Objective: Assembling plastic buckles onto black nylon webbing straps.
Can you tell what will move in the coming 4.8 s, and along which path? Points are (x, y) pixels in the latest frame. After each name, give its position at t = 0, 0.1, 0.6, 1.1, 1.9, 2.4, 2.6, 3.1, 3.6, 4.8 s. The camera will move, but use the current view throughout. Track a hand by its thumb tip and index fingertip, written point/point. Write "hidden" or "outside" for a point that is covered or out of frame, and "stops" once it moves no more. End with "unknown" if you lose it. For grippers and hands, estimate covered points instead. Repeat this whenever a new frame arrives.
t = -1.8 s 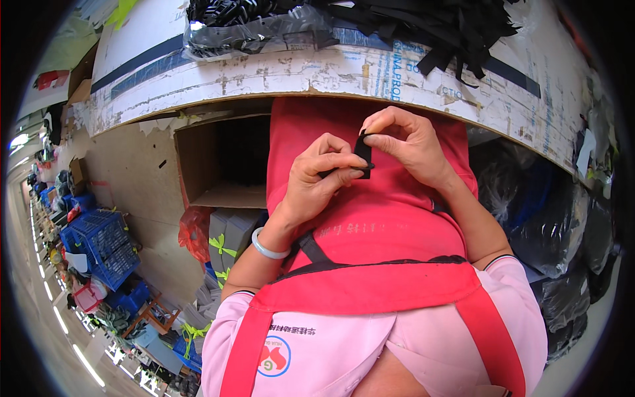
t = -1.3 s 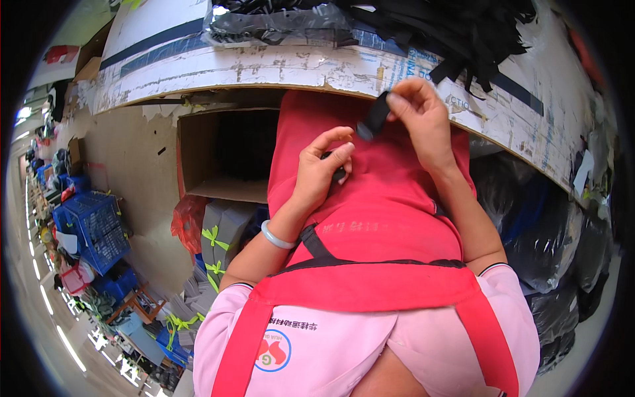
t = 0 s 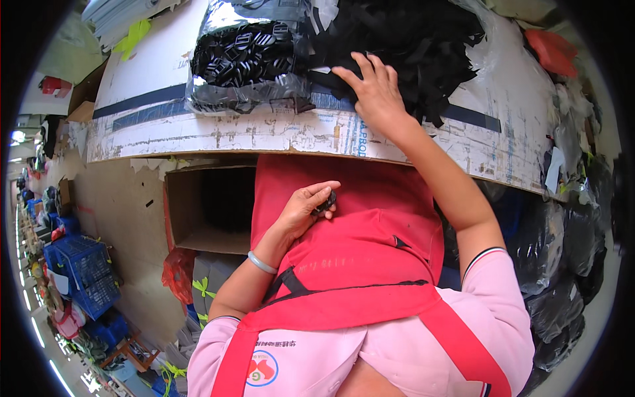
black plastic buckle: (327, 200) (331, 194) (333, 194) (336, 192) (325, 162) (324, 166) (326, 168) (318, 165) (328, 169) (325, 191)
black webbing strap: hidden hidden hidden hidden (349, 192) (350, 189) (347, 192) (332, 174) (332, 184) (326, 204)
left hand: (329, 193)/(338, 186) (329, 190)/(337, 181) (330, 191)/(334, 189) (330, 192)/(336, 190) (321, 170)/(328, 169) (325, 179)/(324, 168) (324, 181)/(324, 173) (316, 167)/(323, 164) (322, 179)/(323, 168) (315, 199)/(320, 194)
right hand: (364, 90)/(342, 71) (362, 67)/(342, 50) (395, 122)/(376, 108) (390, 101)/(380, 79) (337, 167)/(336, 177) (338, 159)/(334, 166) (334, 165)/(328, 168) (341, 173)/(333, 165) (335, 172)/(338, 170) (331, 202)/(316, 192)

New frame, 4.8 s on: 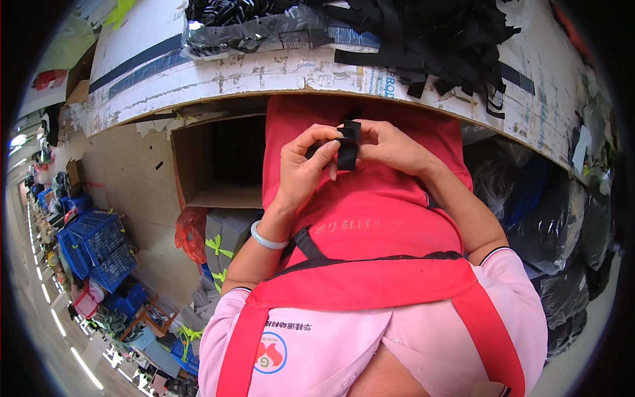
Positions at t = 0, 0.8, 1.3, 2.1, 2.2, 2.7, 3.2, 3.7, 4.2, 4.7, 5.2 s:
black plastic buckle: hidden hidden hidden (297, 135) (306, 130) (311, 132) (331, 120) (332, 114) stops
black webbing strap: (362, 59) (362, 59) (362, 59) (362, 59) (356, 57) (334, 155) (358, 153) (365, 140) (358, 142) (338, 122) (346, 136)
left hand: (335, 144)/(341, 138) (341, 150)/(347, 147) (205, 163)/(205, 153) (305, 134)/(304, 124) (315, 131)/(308, 121) (320, 134)/(318, 127) (328, 130)/(328, 122) (329, 125)/(326, 116) (324, 127)/(321, 117) (322, 118)/(330, 115) (327, 119)/(327, 111)
right hand: (353, 149)/(336, 136) (361, 128)/(361, 123) (374, 131)/(369, 117) (358, 83)/(356, 71) (353, 60)/(354, 47) (310, 135)/(300, 128) (340, 126)/(346, 134) (344, 111)/(342, 114) (341, 109)/(332, 112) (341, 127)/(337, 118) (348, 127)/(355, 134)

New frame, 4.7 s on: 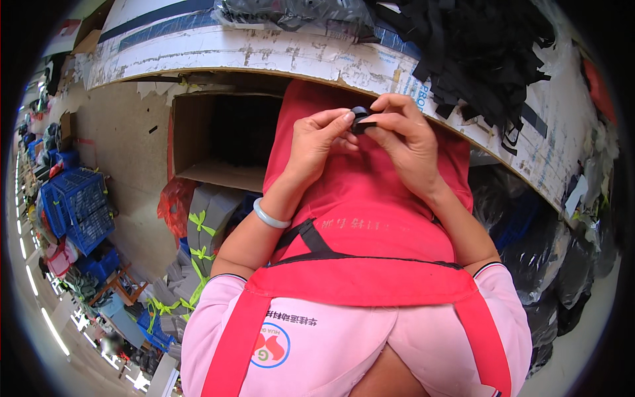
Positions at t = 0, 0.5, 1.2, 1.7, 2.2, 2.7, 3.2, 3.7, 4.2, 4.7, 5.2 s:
black plastic buckle: (358, 116) (359, 112) (366, 137) (311, 159) hidden hidden hidden hidden hidden hidden hidden
black webbing strap: (363, 123) (369, 138) (365, 147) (314, 145) hidden hidden hidden hidden hidden hidden hidden
handful of black plastic buckles: hidden hidden hidden hidden hidden hidden outside (355, 131) (344, 147) (351, 155) (356, 151)
left hand: (347, 115)/(354, 112) (352, 117)/(353, 109) (359, 146)/(362, 136) (300, 164)/(305, 155) (283, 48)/(277, 23) outside outside (374, 113)/(371, 113) (342, 111)/(352, 116) (369, 134)/(374, 137) (372, 132)/(372, 142)
right hand: (368, 129)/(367, 120) (373, 130)/(377, 138) (378, 126)/(374, 128) (346, 136)/(346, 123) (345, 147)/(340, 144) (355, 143)/(351, 137) (355, 141)/(351, 136) (377, 109)/(372, 105) (359, 169)/(355, 174) (394, 136)/(383, 119) (415, 52)/(415, 45)

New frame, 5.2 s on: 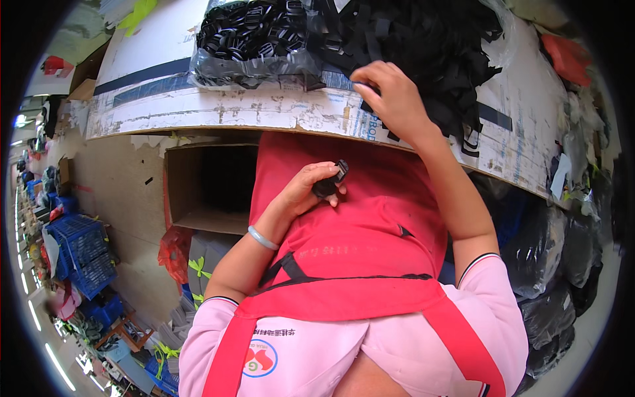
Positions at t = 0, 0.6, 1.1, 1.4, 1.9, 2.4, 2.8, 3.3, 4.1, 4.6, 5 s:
handful of black plastic buckles: (324, 187) (320, 172) (320, 174) (320, 182) (325, 182) (320, 184) (324, 179) (307, 164) stops
black plastic buckle: (341, 169) (327, 149) (333, 152) (335, 159) (338, 161) (335, 161) (339, 156) (326, 141) (328, 150) stops
black webbing strap: hidden hidden hidden hidden (333, 93) (326, 86) (328, 101) (342, 100) (350, 164) (355, 175) (358, 173)
left hand: (335, 167)/(337, 176) (317, 148)/(328, 152) (322, 150)/(334, 154) (325, 156)/(339, 165) (333, 162)/(341, 168) (332, 161)/(331, 171) (336, 159)/(338, 167) (323, 148)/(328, 151) (327, 158)/(326, 149) (324, 156)/(322, 151) (323, 157)/(321, 151)
right hand: (360, 87)/(360, 80) (338, 45)/(341, 37) (328, 130)/(324, 117) (342, 70)/(341, 68) (345, 101)/(341, 81) (331, 95)/(332, 89) (336, 102)/(336, 95) (339, 86)/(338, 83) (341, 140)/(339, 145) (343, 149)/(343, 158) (346, 143)/(342, 152)

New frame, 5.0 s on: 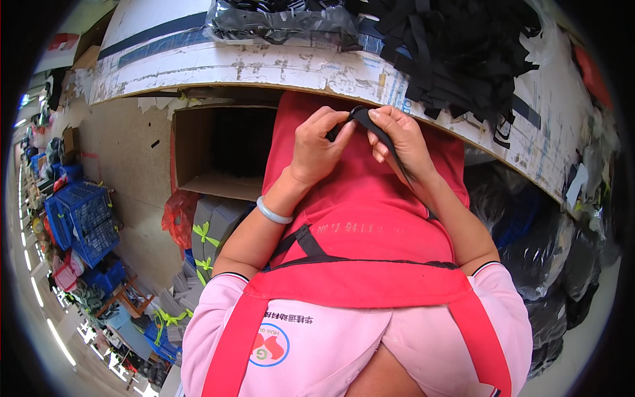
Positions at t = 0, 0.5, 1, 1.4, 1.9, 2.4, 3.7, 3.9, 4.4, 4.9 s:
handful of black plastic buckles: (332, 133) (339, 142) (338, 145) (336, 132) (332, 134) (330, 159) (348, 153) (339, 151) (332, 130) (344, 146)
black plastic buckle: (356, 114) (356, 120) (354, 119) (359, 118) (362, 120) (366, 146) hidden hidden hidden hidden
black webbing strap: (388, 146) (383, 148) (371, 148) (366, 141) (362, 136) (362, 161) hidden hidden hidden hidden
black plastic buckle: hidden hidden hidden hidden hidden hidden hidden (355, 127) (342, 120) (354, 119)
black webbing strap: hidden hidden hidden hidden hidden hidden hidden hidden (403, 67) (382, 63)
left hand: (351, 124)/(350, 117) (353, 133)/(354, 123) (348, 119)/(356, 117) (352, 119)/(354, 111) (354, 128)/(354, 117) (359, 153)/(365, 143) (343, 120)/(359, 139) (340, 121)/(356, 127) (351, 126)/(351, 124) (347, 124)/(358, 130)
right hand: (378, 112)/(372, 121) (371, 112)/(364, 113) (363, 133)/(364, 121) (372, 136)/(372, 144) (372, 123)/(369, 127) (369, 136)/(364, 136) (355, 149)/(344, 132) (367, 125)/(360, 116) (423, 75)/(429, 64) (396, 84)/(405, 76)

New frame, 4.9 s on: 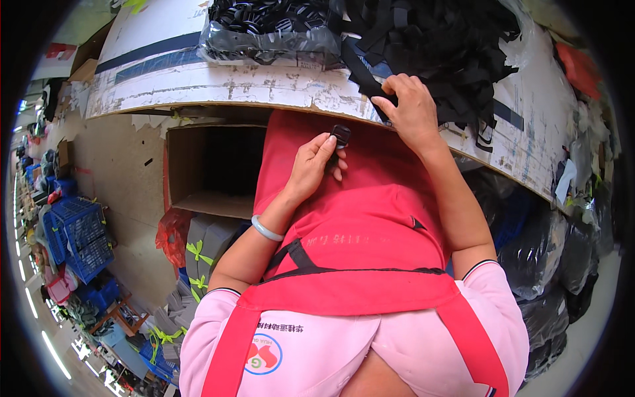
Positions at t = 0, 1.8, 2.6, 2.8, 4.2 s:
handful of black plastic buckles: (331, 161) (362, 178) (330, 154) (325, 150) (332, 149)
black plastic buckle: (340, 135) (392, 159) (354, 125) (352, 128) (352, 131)
black webbing strap: (365, 79) (400, 112) (385, 171) (384, 170) (363, 143)
black webbing strap: hidden hidden (324, 120) (322, 121) (305, 119)
left hand: (334, 140)/(344, 145) (380, 156)/(389, 170) (350, 139)/(356, 133) (349, 143)/(352, 133) (348, 134)/(352, 132)
right hand: (379, 99)/(387, 91) (418, 74)/(403, 69) (376, 132)/(370, 139) (371, 134)/(367, 142) (369, 139)/(363, 132)

